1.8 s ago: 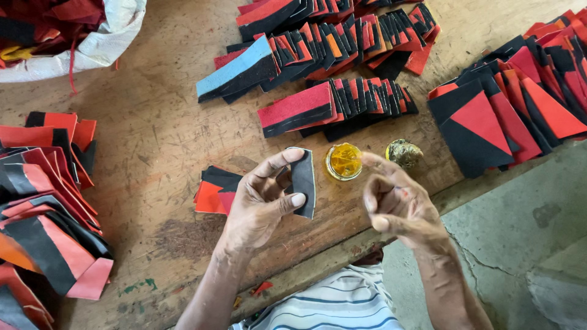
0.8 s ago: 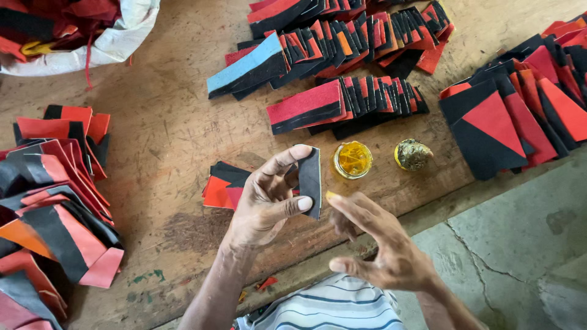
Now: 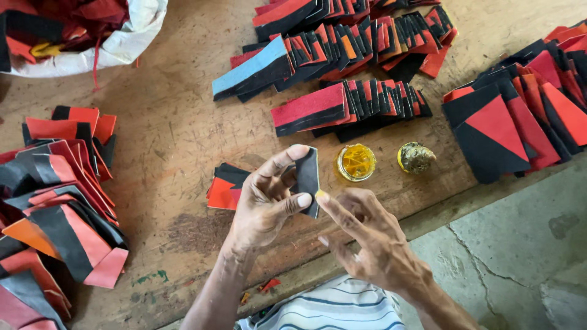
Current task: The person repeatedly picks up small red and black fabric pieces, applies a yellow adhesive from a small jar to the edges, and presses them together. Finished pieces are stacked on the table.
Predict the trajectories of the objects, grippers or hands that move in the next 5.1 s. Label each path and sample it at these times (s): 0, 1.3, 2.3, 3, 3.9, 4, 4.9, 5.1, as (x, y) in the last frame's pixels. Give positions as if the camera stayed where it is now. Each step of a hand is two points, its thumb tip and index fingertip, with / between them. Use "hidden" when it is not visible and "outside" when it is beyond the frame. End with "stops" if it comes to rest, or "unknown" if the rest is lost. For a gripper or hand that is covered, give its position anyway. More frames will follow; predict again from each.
black rectangular fabric strip: (307, 180) (306, 135) (326, 106) stops
black triangular fabric piece: hidden (298, 176) (298, 176) (299, 179) (299, 210) (300, 212) (288, 187) (296, 192)
crimson tapered fabric piece: (236, 197) (236, 197) (236, 197) (300, 196) (290, 233) (291, 234) (280, 210) (287, 216)
left hand: (306, 199)/(302, 151) (304, 153)/(306, 132) (299, 145)/(311, 132) (291, 200)/(288, 156) (301, 196)/(298, 185) (301, 198)/(299, 188) (287, 172)/(285, 161) (295, 179)/(293, 168)
right hand: (326, 244)/(326, 195) (342, 254)/(336, 215) (372, 198)/(368, 162) (373, 192)/(366, 161) (337, 273)/(322, 192) (332, 272)/(316, 193) (316, 299)/(305, 255) (318, 262)/(324, 195)

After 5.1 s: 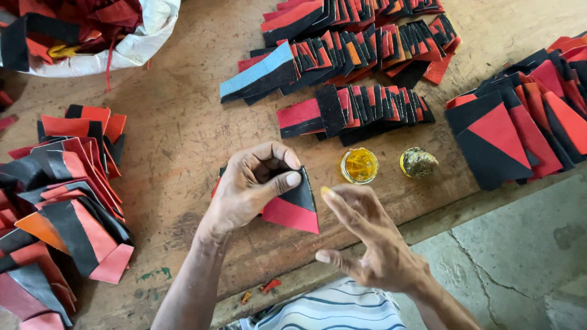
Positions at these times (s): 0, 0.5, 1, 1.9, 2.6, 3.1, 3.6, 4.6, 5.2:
black triangular fabric piece: (300, 192) (307, 200) (308, 179) (326, 192) (328, 181) (328, 176) (329, 175) (327, 175) (316, 176)
crimson tapered fabric piece: (291, 215) (298, 223) (313, 201) (300, 213) (300, 219) (302, 218) (304, 219) (301, 218) (291, 213)
left hand: (299, 179)/(297, 168) (305, 188)/(293, 172) (309, 187)/(296, 172) (298, 195)/(308, 184) (306, 182)/(318, 180) (306, 181)/(317, 183) (309, 181)/(319, 182) (305, 179)/(318, 177) (293, 179)/(303, 179)
right hand: (320, 263)/(327, 196) (320, 232)/(320, 182) (343, 198)/(370, 152) (366, 202)/(363, 172) (347, 233)/(345, 175) (350, 205)/(343, 182) (356, 210)/(334, 192) (335, 232)/(323, 199) (370, 201)/(367, 177)

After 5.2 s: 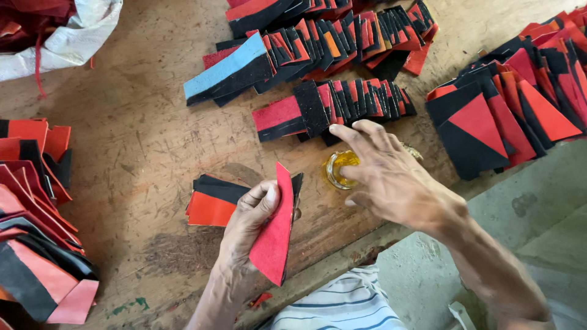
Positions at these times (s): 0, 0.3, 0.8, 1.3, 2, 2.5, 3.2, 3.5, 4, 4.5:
black triangular fabric piece: (297, 184) (297, 183) (307, 192) (312, 207) (309, 191) (302, 181) (294, 168) (292, 167) (303, 174) (309, 193)
crimson tapered fabric piece: (275, 229) (275, 231) (282, 241) (288, 243) (284, 239) (280, 231) (275, 219) (275, 217) (277, 231) (283, 229)
left hand: (273, 190)/(284, 187) (276, 188)/(287, 188) (288, 195)/(298, 197) (295, 200)/(305, 198) (288, 194)/(298, 196) (283, 187)/(291, 186) (273, 175)/(284, 172) (272, 176)/(283, 170) (282, 182)/(294, 185) (275, 197)/(292, 191)
right hand: (355, 204)/(349, 179) (369, 200)/(357, 167) (344, 266)/(339, 207) (332, 257)/(321, 200) (324, 254)/(316, 232) (317, 277)/(298, 257) (312, 268)/(292, 259) (307, 265)/(289, 237) (316, 217)/(307, 188) (370, 174)/(381, 126)

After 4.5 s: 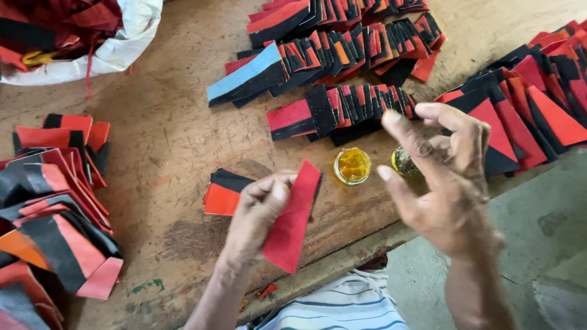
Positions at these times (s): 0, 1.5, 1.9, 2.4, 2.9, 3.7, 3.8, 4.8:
black triangular fabric piece: (318, 186) (292, 193) (291, 190) (285, 189) (283, 185) (285, 179) (282, 179) (194, 143)
crimson tapered fabric piece: (293, 219) (316, 210) (313, 202) (309, 193) (312, 186) (310, 188) (308, 189) (183, 166)
left hand: (286, 187)/(302, 184) (292, 184)/(294, 171) (288, 179)/(293, 167) (277, 177)/(286, 163) (271, 174)/(280, 156) (297, 191)/(290, 155) (303, 197)/(286, 154) (179, 158)/(198, 127)
right hand: (378, 169)/(389, 121) (382, 211)/(437, 143) (321, 219)/(353, 151) (319, 206)/(344, 145) (324, 199)/(351, 136) (324, 197)/(347, 139) (319, 200)/(343, 140) (323, 228)/(332, 169)

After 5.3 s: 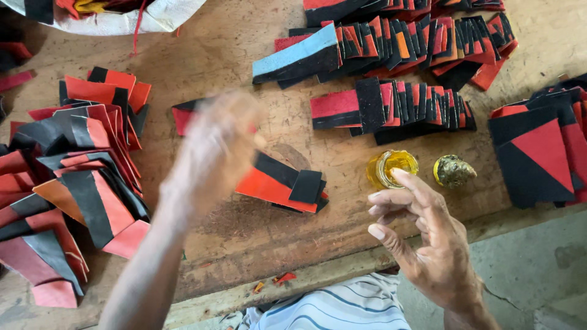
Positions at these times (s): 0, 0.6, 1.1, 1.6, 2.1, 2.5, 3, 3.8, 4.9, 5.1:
black rectangular fabric strip: (370, 105) (370, 105) (370, 105) (370, 105) (370, 105) (370, 105) (370, 105) (369, 111) (225, 112) (229, 105)
small black square fabric piece: (305, 186) (320, 189) (268, 103) (290, 129) (308, 168) (327, 213) (302, 200) stops
left hand: (254, 138)/(258, 122) (309, 195)/(332, 179) (262, 100)/(273, 81) (272, 127)/(295, 111) (290, 172)/(316, 155) (317, 207)/(334, 204) (338, 160)/(343, 135) (372, 119)/(366, 106) (225, 109)/(216, 94) (219, 117)/(220, 108)
right hand: (374, 231)/(400, 174) (361, 226)/(378, 170) (349, 218)/(366, 161) (351, 215)/(368, 160) (433, 208)/(481, 161) (441, 209)/(486, 162) (432, 212)/(474, 163) (445, 198)/(486, 149) (423, 198)/(462, 146) (420, 198)/(460, 147)

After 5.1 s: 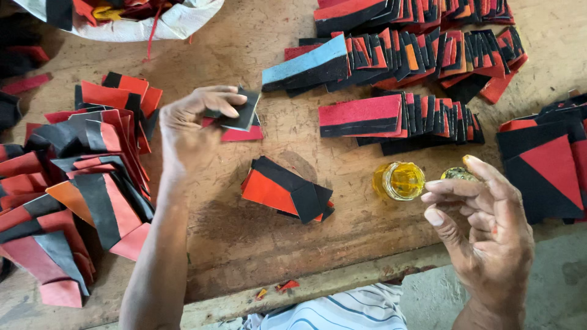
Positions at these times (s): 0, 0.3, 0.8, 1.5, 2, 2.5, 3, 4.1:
small black square fabric piece: (308, 204) (308, 204) (308, 204) (311, 203) (347, 212) (342, 221) (338, 215) (336, 215)
orange and black fabric piece: (279, 188) (279, 188) (279, 188) (279, 188) (279, 188) (308, 199) (301, 206) (297, 208)
left hand: (230, 121)/(232, 112) (231, 129)/(238, 122) (232, 135)/(241, 128) (308, 209)/(299, 188) (344, 204)/(350, 193) (309, 203)/(320, 179) (301, 211)/(307, 187) (307, 176)/(301, 183)
right hand: (429, 208)/(472, 159) (423, 209)/(460, 158) (422, 211)/(459, 160) (424, 214)/(460, 162) (372, 222)/(395, 178) (352, 223)/(366, 186) (346, 207)/(353, 179) (346, 208)/(351, 181)

